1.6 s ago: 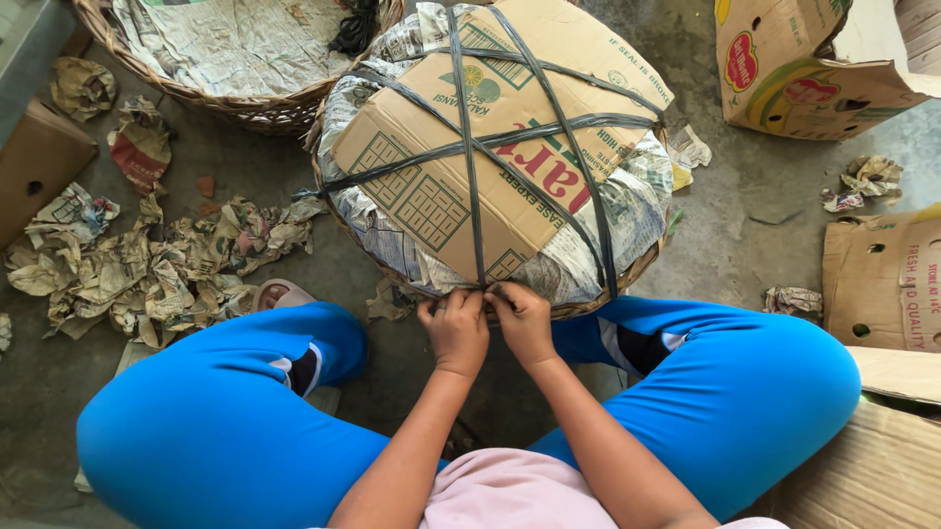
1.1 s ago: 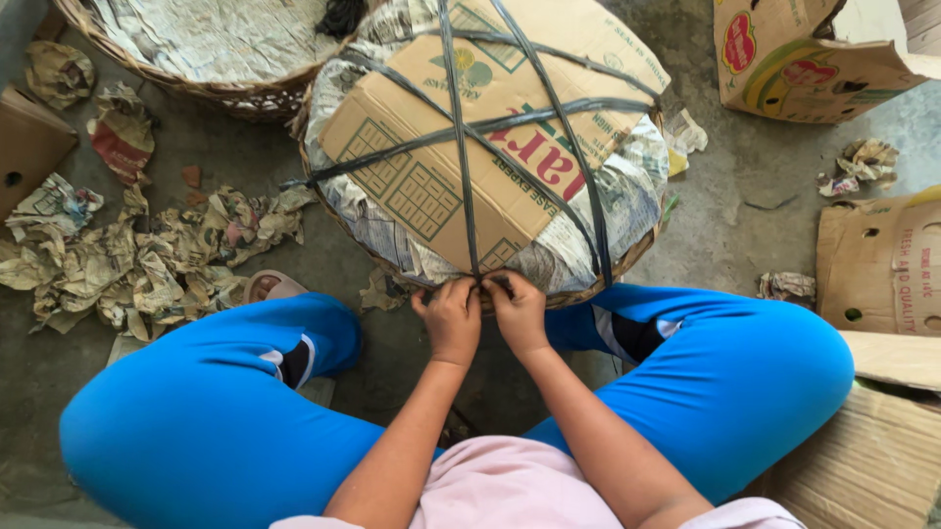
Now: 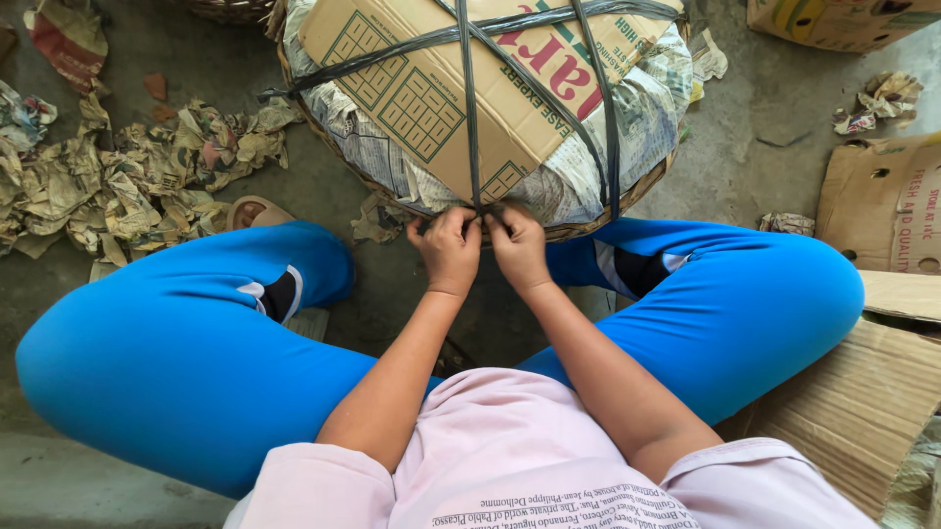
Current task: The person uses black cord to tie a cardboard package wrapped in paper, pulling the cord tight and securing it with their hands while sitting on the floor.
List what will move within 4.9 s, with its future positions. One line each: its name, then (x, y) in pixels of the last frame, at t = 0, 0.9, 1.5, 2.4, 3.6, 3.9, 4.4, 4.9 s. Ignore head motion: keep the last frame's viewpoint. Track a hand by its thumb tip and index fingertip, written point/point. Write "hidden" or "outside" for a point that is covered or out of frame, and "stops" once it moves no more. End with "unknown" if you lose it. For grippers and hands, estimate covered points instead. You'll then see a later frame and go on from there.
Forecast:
black tying cord: (465, 35) (481, 79) (478, 81) (478, 81) (476, 97) (476, 99) (480, 88) (478, 90)
right hand: (493, 215)/(493, 214) (496, 231)/(489, 217) (502, 228)/(492, 213) (495, 231)/(497, 226) (504, 221)/(499, 214) (492, 230)/(491, 221) (493, 231)/(494, 227) (489, 242)/(493, 239)

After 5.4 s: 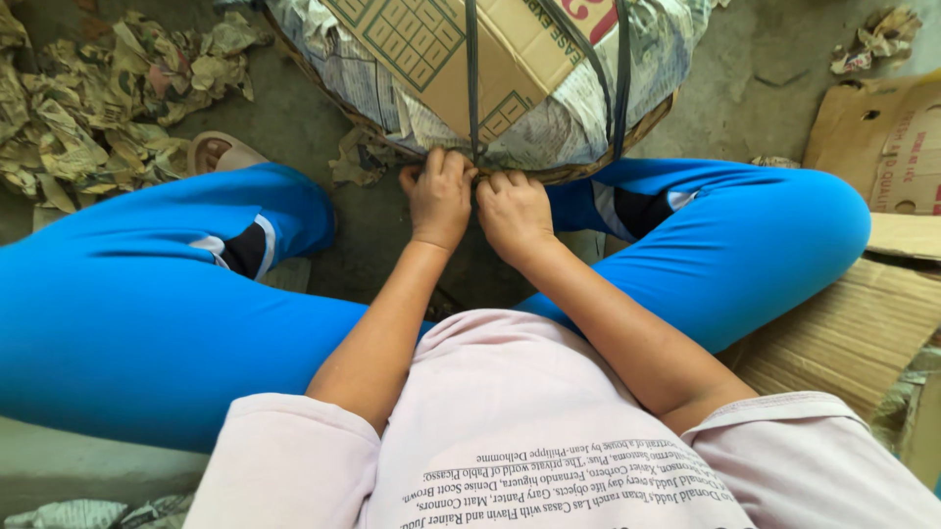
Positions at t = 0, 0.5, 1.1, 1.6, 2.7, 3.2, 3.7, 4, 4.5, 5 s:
wicker basket packed with newspaper and cardboard cover: (482, 41) (482, 41) (479, 35) outside stops
black tying cord: (472, 37) (469, 44) (462, 23) outside outside stops
black and white marker pen: hidden hidden hidden hidden hidden hidden (892, 169) (731, 201) (650, 217) outside
black marker cap: hidden hidden hidden hidden hidden hidden (871, 170) (855, 111) (834, 31) outside
left hand: (473, 170)/(466, 167) (477, 178)/(484, 187) (465, 199)/(468, 203) (472, 198)/(470, 190) (488, 200)/(493, 169) (655, 42)/outside outside (722, 173)/(727, 171) (707, 164)/(705, 160) outside
right hand: (483, 204)/(486, 198) (480, 216)/(482, 202) (475, 229)/(477, 214) (519, 188)/(524, 197) (512, 165)/(516, 181) (691, 54)/(657, 53) outside (735, 168)/(731, 160) (642, 200)/(638, 205) outside

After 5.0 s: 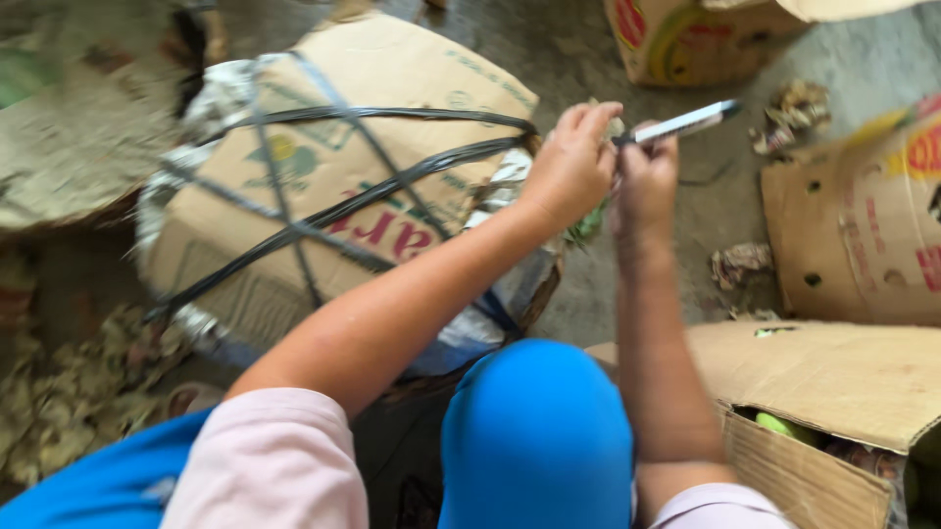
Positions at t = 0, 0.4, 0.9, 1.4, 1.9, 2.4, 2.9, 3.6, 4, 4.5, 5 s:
black and white marker pen: (676, 125) (347, 105) (457, 72) (359, 135) (349, 156) (354, 159) (351, 171) (367, 157) (370, 157) (375, 164) (392, 148)
black marker cap: (620, 141) (343, 172) (406, 283) (320, 255) (327, 270) stops
left hand: (610, 147)/(616, 109) (349, 190)/(345, 182) (365, 288)/(381, 274) (318, 265)/(307, 267) (323, 277)/(305, 272) (322, 276)/(303, 275) stops
right hand: (626, 141)/(638, 130) (311, 132)/(343, 158) (456, 19)/(454, 59) (373, 92)/(358, 122) (307, 151)/(313, 152) (306, 160)/(325, 164) (307, 185)/(328, 188) (327, 159)/(343, 167) (328, 156)/(347, 167) (337, 166)/(355, 175) (352, 150)/(368, 161)

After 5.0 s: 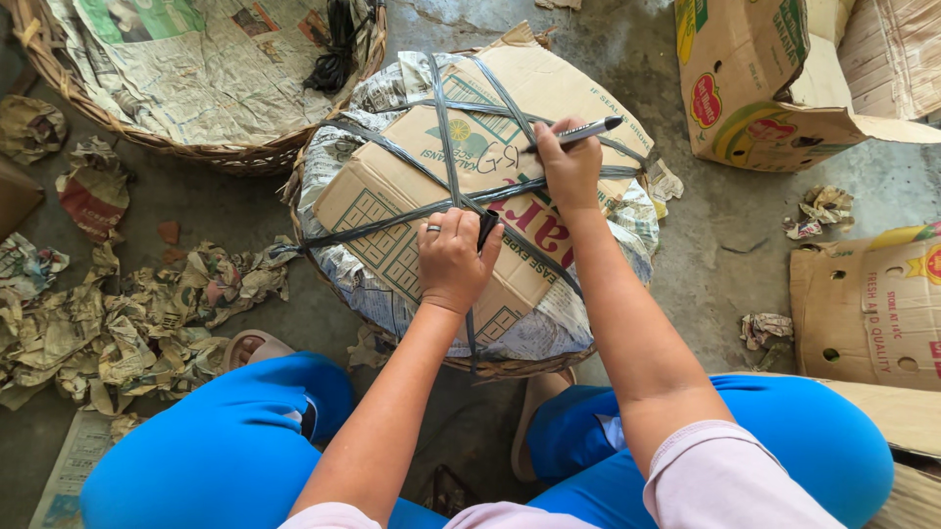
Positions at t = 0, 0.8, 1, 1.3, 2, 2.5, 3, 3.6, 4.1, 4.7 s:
black and white marker pen: (573, 135) (575, 136) (578, 138) (575, 141) (597, 167) (606, 173) (581, 209) (602, 163) (630, 267) (643, 317)
black marker cap: (487, 225) (489, 226) (489, 227) (489, 229) (511, 210) (532, 218) (526, 215) hidden hidden (630, 334)
left hand: (500, 226)/(475, 226) (504, 228)/(478, 225) (503, 227)/(478, 227) (502, 230)/(477, 227) (520, 218)/(502, 208) (540, 229)/(523, 212) (514, 189)/(529, 192) (551, 198)/(563, 175) (860, 70)/(875, 13) (692, 286)/(663, 281)
right hand: (540, 127)/(546, 141) (545, 125)/(552, 139) (550, 126)/(554, 144) (550, 125)/(556, 138) (584, 142)/(566, 176) (592, 154)/(574, 188) (552, 187)/(511, 190) (562, 169)/(543, 167) (911, 36)/(867, 37) (656, 289)/(692, 279)

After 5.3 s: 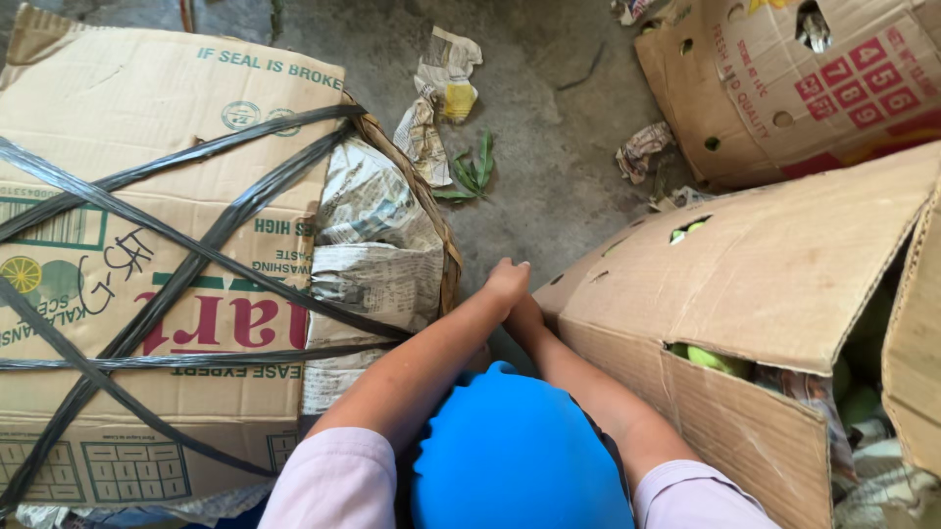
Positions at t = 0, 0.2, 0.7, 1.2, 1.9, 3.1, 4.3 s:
wicker basket packed with newspaper and cardboard cover: (169, 279) (169, 279) (169, 279) (169, 279) (157, 293) (212, 357) (203, 289)
black tying cord: (91, 370) (91, 370) (91, 370) (91, 370) (83, 379) (97, 469) (180, 264)
left hand: (524, 264)/(511, 263) (529, 252)/(527, 251) (218, 231)/(184, 175) (234, 478)/(200, 427) (271, 400)/(248, 351) (291, 400)/(255, 322) (168, 170)/(101, 148)
right hand: (497, 295)/(495, 284) (487, 274)/(486, 257) (239, 99)/(227, 73) (197, 423)/(193, 398) (415, 321)/(418, 311) (448, 328)/(428, 343) (390, 217)/(391, 222)

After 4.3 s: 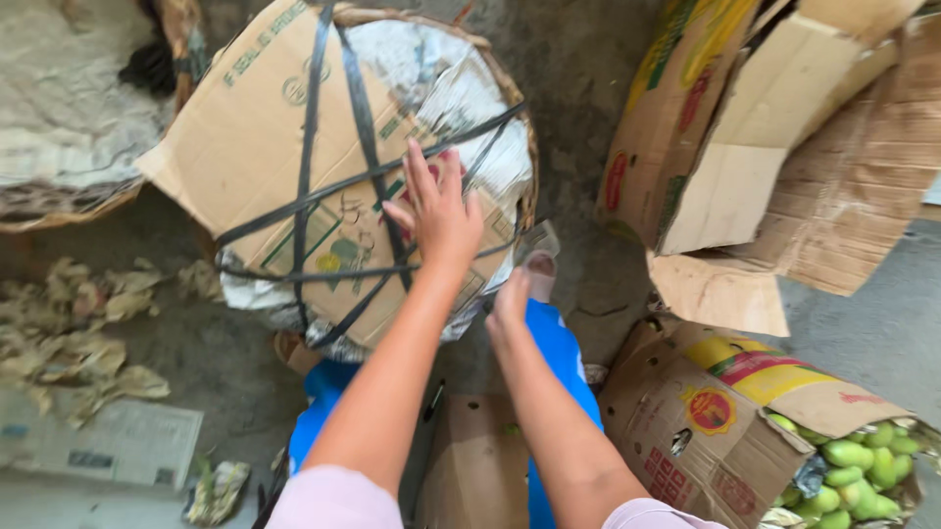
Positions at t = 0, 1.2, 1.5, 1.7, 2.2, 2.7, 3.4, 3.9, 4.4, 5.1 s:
wicker basket packed with newspaper and cardboard cover: (360, 179) (381, 205) (431, 194) (453, 191) (507, 118) stops
black tying cord: (379, 176) (428, 265) (508, 205) (501, 214) (544, 157) stops
open wicker basket lined with newspaper: (66, 96) (66, 96) (66, 96) (66, 96) (66, 96) (66, 96) (66, 96) (66, 96) outside (103, 384)
left hand: (473, 196)/(454, 150) (558, 273)/(508, 239) (616, 202)/(565, 175) (537, 262)/(504, 229) (264, 378)/(259, 354) (175, 423)/(182, 394) (211, 346)/(216, 325) (174, 247)/(153, 224) (99, 183)/(93, 175) (236, 365)/(234, 358)
right hand: (518, 268)/(511, 261) (581, 203)/(540, 211) (609, 92)/(627, 79) (568, 127)/(567, 102) (261, 347)/(253, 338) (185, 384)/(183, 380) (230, 327)/(222, 322) (173, 256)/(157, 238) unknown

